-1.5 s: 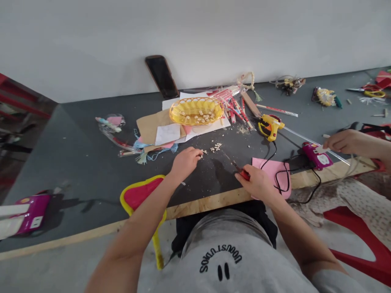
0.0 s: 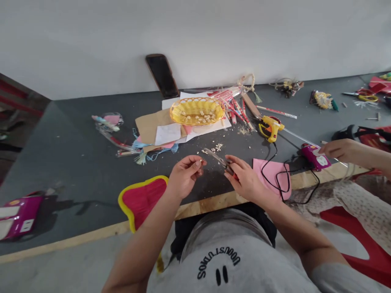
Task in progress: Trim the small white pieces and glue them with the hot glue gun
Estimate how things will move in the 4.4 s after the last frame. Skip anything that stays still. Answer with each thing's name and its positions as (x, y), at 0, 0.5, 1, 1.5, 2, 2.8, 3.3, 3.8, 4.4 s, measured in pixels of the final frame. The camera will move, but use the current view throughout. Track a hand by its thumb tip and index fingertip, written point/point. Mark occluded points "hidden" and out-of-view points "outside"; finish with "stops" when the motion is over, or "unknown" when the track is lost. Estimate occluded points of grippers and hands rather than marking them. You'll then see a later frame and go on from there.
red-handled pruning shears: (224, 164) (221, 167) (219, 169) (218, 171) (220, 171) (221, 171) (220, 170) (228, 161) (230, 160)
small white piece: (202, 162) (204, 158) (203, 162) hidden hidden hidden hidden (208, 161) (215, 165)
left hand: (203, 162)/(201, 161) (207, 160)/(202, 162) (208, 162)/(204, 163) (208, 164)/(206, 166) (211, 163)/(209, 165) (209, 165)/(210, 165) (208, 163)/(210, 164) (210, 160)/(210, 162) (217, 165)/(214, 167)
right hand: (227, 173)/(226, 174) (225, 177)/(225, 176) (224, 179)/(223, 178) (220, 181)/(220, 178) (226, 181)/(219, 167) (230, 181)/(222, 165) (227, 180)/(220, 168) (231, 170)/(228, 161) (229, 166)/(228, 157)

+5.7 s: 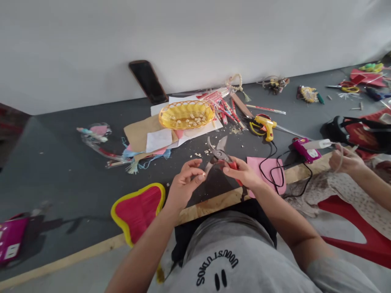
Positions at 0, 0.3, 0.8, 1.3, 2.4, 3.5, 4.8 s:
red-handled pruning shears: (223, 157) (218, 168) (220, 164) (217, 171) (211, 180) (233, 122) (222, 101)
small white piece: (204, 173) (196, 167) (207, 172) (194, 168) (191, 170) (197, 156) (192, 157)
left hand: (205, 175)/(205, 175) (196, 169)/(198, 169) (207, 173)/(208, 175) (194, 168)/(195, 169) (194, 169)/(195, 173) (197, 160)/(197, 161) (190, 157)/(191, 160)
right hand: (222, 169)/(219, 164) (221, 185)/(221, 182) (220, 190)/(214, 173) (227, 185)/(220, 181) (221, 189)/(215, 191) (229, 129)/(231, 131) (237, 100)/(236, 102)

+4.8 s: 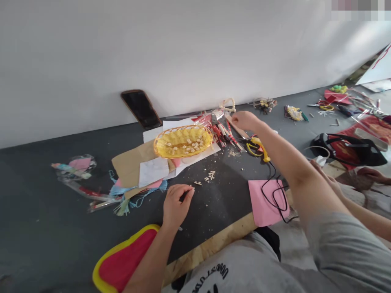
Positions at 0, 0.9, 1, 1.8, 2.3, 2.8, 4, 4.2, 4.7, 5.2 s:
scissors with yellow and red handles: (254, 147) (254, 147) (254, 147) (251, 141) (251, 128) (221, 192) (218, 202) (217, 202) (217, 207) (215, 206)
yellow hot glue gun: (260, 146) (257, 128) (253, 131) stops
small white piece: (193, 188) (194, 191) (195, 190) (191, 189) (191, 188) (201, 185) (200, 193) (202, 195) (200, 200) (199, 201)
left hand: (191, 189)/(192, 191) (193, 192)/(194, 193) (192, 192)/(193, 193) (190, 191)/(190, 190) (190, 192)/(190, 192) (201, 202)/(200, 203) (200, 197)/(201, 196) (201, 198)/(203, 199) (202, 201)/(203, 203) (202, 202)/(202, 205)
right hand: (234, 124)/(232, 125) (263, 133)/(261, 127) (260, 134)/(258, 128) (251, 147)/(253, 147) (263, 132)/(253, 133) (230, 183)/(226, 191) (213, 217)/(210, 197) (213, 219)/(209, 197) (213, 221)/(207, 202) (214, 220)/(208, 201)

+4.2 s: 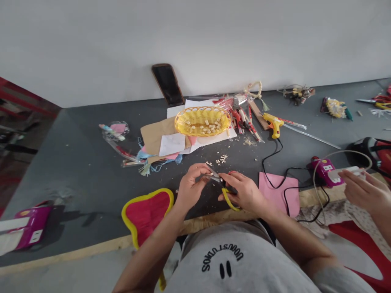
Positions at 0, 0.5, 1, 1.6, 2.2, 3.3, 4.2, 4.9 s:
right hand: (218, 197)/(217, 176) (217, 198)/(215, 180) (218, 198)/(216, 180) (217, 197)/(215, 179) (216, 199)/(215, 181) (218, 194)/(217, 177) (216, 200)/(215, 181) (224, 186)/(223, 176)

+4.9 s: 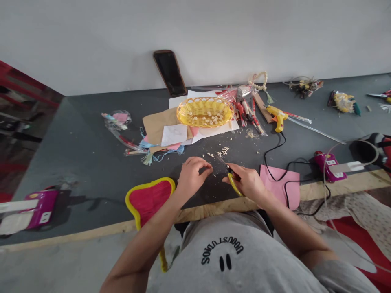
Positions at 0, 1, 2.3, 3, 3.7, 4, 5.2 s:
scissors with yellow and red handles: (230, 171) (243, 162) (244, 164) (250, 163) (231, 169) (225, 173) (242, 162)
small white piece: hidden hidden hidden (231, 140) (217, 159) (213, 162) hidden
left hand: (211, 169)/(211, 170) (224, 153)/(226, 148) (212, 154)/(214, 156) (230, 141)/(230, 139) (218, 158)/(216, 161) (212, 164)/(213, 165) (209, 164)/(208, 166)
right hand: (224, 177)/(224, 167) (237, 166)/(239, 161) (239, 169)/(241, 163) (245, 168)/(246, 164) (225, 178)/(224, 163) (219, 182)/(218, 167) (235, 168)/(236, 159)

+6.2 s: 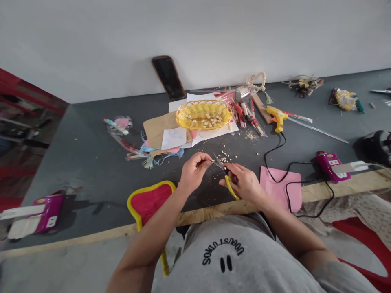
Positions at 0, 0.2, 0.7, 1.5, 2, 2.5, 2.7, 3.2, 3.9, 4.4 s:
scissors with yellow and red handles: (227, 172) (224, 174) (224, 174) (235, 167) (233, 169) (226, 171) (224, 172) (224, 174) (232, 168) (243, 165)
left hand: (211, 160)/(210, 162) (210, 162)/(210, 165) (210, 163)/(210, 167) (201, 161)/(202, 163) (208, 158)/(210, 159) (211, 162)/(212, 165) (210, 166)/(212, 169) (213, 166)/(212, 171) (212, 165)/(212, 167) (219, 162)/(220, 160)
right hand: (219, 180)/(222, 168) (217, 182)/(218, 170) (216, 183)/(217, 170) (228, 171)/(229, 164) (228, 174)/(229, 169) (220, 178)/(222, 165) (219, 181)/(218, 166) (219, 183)/(219, 167) (226, 175)/(228, 163) (236, 170)/(237, 161)

